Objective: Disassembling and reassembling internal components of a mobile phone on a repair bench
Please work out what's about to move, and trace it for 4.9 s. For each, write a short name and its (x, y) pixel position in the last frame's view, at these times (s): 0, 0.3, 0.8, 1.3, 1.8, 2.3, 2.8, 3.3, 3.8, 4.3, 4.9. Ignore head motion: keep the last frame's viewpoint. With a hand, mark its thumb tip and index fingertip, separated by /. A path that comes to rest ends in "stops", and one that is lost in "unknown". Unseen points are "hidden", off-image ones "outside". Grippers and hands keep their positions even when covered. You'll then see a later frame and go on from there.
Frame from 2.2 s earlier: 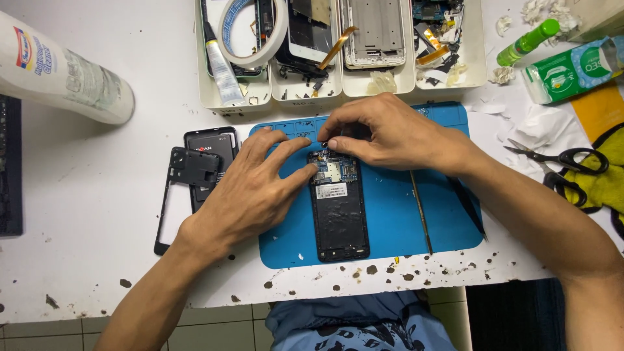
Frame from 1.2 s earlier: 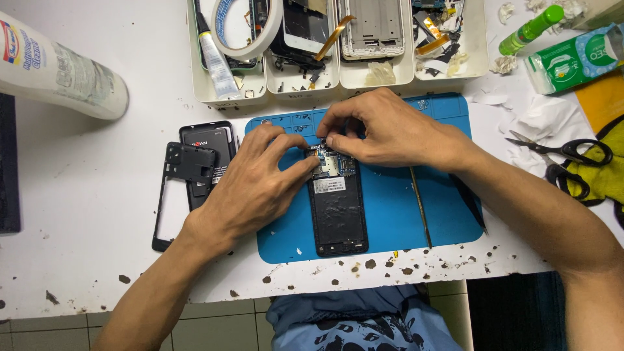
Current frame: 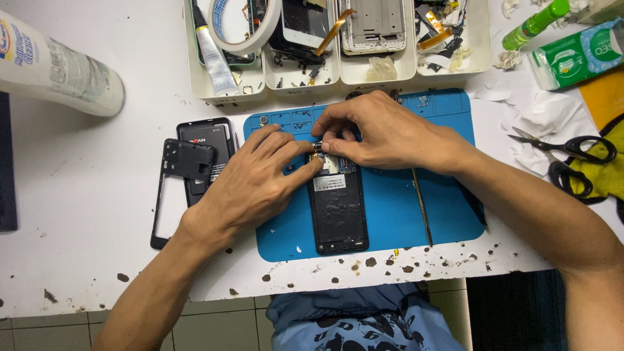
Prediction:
small camera module with orange flex: (318, 148) (319, 147) (321, 146) (326, 152) (328, 154) (328, 154) (328, 154) (333, 143) hidden hidden hidden
left hand: (300, 169)/(321, 162) (304, 163)/(312, 157) (297, 168)/(315, 162) (287, 171)/(312, 168) (284, 155)/(312, 157) (288, 156)/(317, 155) (297, 153)/(307, 144) (313, 154)/(311, 155) (307, 151)/(306, 156) (299, 152)/(299, 163) (294, 158)/(299, 158)
right hand: (323, 142)/(317, 135) (325, 144)/(317, 135) (330, 140)/(314, 136) (336, 150)/(325, 151) (336, 154)/(326, 150) (336, 154)/(327, 149) (336, 155)/(327, 149) (341, 137)/(335, 140) (331, 160)/(326, 140) (328, 160)/(321, 142) (329, 160)/(321, 159)

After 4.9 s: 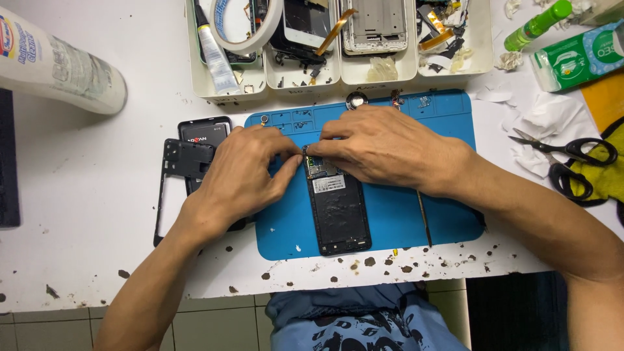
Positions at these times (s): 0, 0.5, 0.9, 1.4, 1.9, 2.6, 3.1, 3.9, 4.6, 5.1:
left hand: (294, 157)/(299, 157) (296, 159)/(296, 162) (288, 159)/(303, 161) (287, 162)/(304, 161) (287, 161)/(305, 160) (291, 157)/(305, 153) (293, 156)/(313, 156) (296, 163)/(319, 159) stops
right hand: (329, 159)/(320, 158) (329, 156)/(320, 159) (330, 153)/(320, 159) (328, 154)/(320, 158) (333, 147)/(317, 142) (334, 145)/(321, 137) (337, 156)/(322, 132) (337, 156)/(322, 134) (339, 155)/(321, 133) (378, 148)/(370, 139)

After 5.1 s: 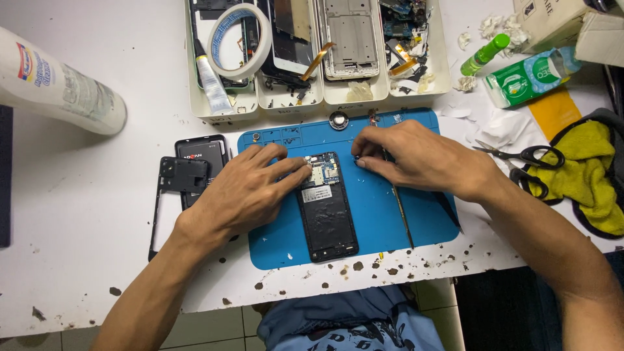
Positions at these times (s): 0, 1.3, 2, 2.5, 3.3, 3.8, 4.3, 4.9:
black tweezers: (446, 207) (446, 207) (446, 207) (446, 207) (446, 207) (442, 191) (429, 127) (418, 141)
thin metal spatula: (398, 197) (397, 191) (408, 182) (399, 194) stops
small narrow circuit board: (373, 119) (373, 119) (369, 129) (359, 134) stops
left hand: (285, 180)/(306, 174) (292, 172)/(303, 165) (293, 175)/(304, 165) (292, 175)/(304, 167) (291, 177)/(305, 166) (293, 178)/(304, 167) (306, 196)/(329, 174) (390, 242)/(409, 213)
right hand: (360, 158)/(352, 151) (390, 205)/(422, 210) (415, 200)/(419, 203) (401, 202)/(415, 200) (403, 134)/(403, 119) (445, 192)/(464, 198) (421, 142)/(416, 127) (408, 150)/(410, 135)

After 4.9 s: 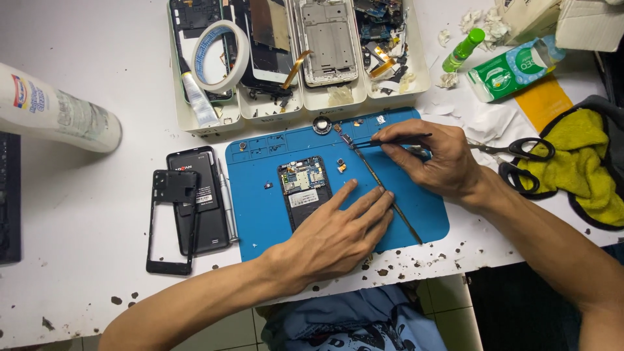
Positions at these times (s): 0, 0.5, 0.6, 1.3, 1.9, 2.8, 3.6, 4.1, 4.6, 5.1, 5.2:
opened black phone with exposed circuit board: (310, 206) (310, 206) (310, 206) (310, 206) (310, 206) (310, 206) (301, 201) stops
black tweezers: (392, 140) (396, 118) (395, 116) (427, 93) (421, 101) (412, 137) (339, 174) (323, 188) (325, 197) (327, 193) (326, 192)
thin metal spatula: (384, 191) (384, 189) (384, 190) (386, 192) (386, 192) (337, 149) stops
small narrow circuit board: (343, 136) (341, 134) (341, 134) (356, 121) (362, 124) stops
left hand: (375, 242)/(392, 212) (375, 238)/(389, 210) (374, 238)/(390, 210) (373, 238)/(390, 211) (374, 237)/(390, 212) (305, 228)/(320, 205) (269, 179)/(283, 169) stops
right hand: (383, 149)/(382, 134) (389, 124)/(391, 116) (390, 122)/(390, 114) (422, 97)/(421, 90) (412, 107)/(414, 97) (408, 150)/(396, 124) (324, 178)/(316, 169) (321, 185)/(303, 183) (310, 195)/(298, 190) (315, 191)/(303, 185) (314, 191)/(303, 186)

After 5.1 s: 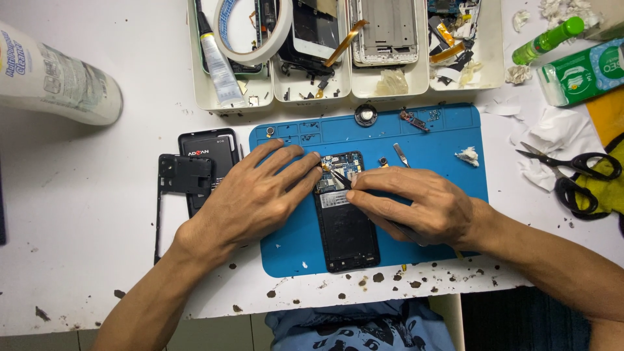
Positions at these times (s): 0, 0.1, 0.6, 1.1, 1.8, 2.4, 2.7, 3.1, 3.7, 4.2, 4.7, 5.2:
black tweezers: (372, 203) (372, 203) (374, 201) (373, 201) (379, 203) (372, 206) (372, 206) (372, 207) (377, 204) (377, 205) (387, 190) (386, 191)
right hand: (362, 201)/(352, 196) (362, 203)/(351, 197) (370, 194)/(353, 191) (363, 195)/(350, 190) (364, 201)/(356, 194) (360, 201)/(351, 197) (359, 204)/(350, 198) (361, 209)/(349, 202) (372, 202)/(355, 197) (368, 203)/(355, 197) (370, 190)/(364, 180) (366, 191)/(360, 182)

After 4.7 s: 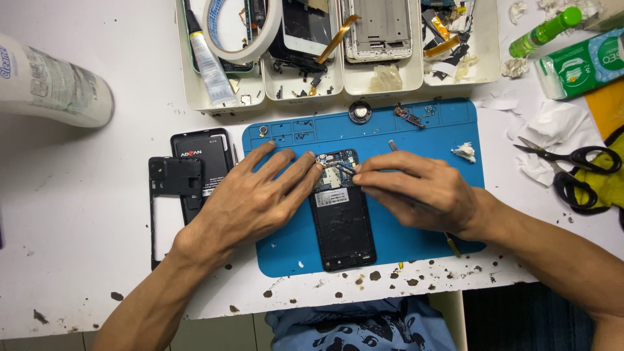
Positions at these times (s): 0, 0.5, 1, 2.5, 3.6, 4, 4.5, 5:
black tweezers: (380, 188) (380, 189) (379, 192) (384, 184) (399, 152) (432, 138) (400, 165) (386, 221)
left hand: (299, 175)/(318, 164) (303, 177)/(317, 165) (303, 178)/(318, 166) (303, 178)/(317, 164) (292, 177)/(317, 161) stops
right hand: (364, 189)/(357, 179) (360, 190)/(353, 181) (358, 191)/(351, 183) (361, 185)/(355, 177) (375, 161)/(375, 134) (399, 151)/(396, 138) (386, 172)/(369, 176) (369, 236)/(359, 191)

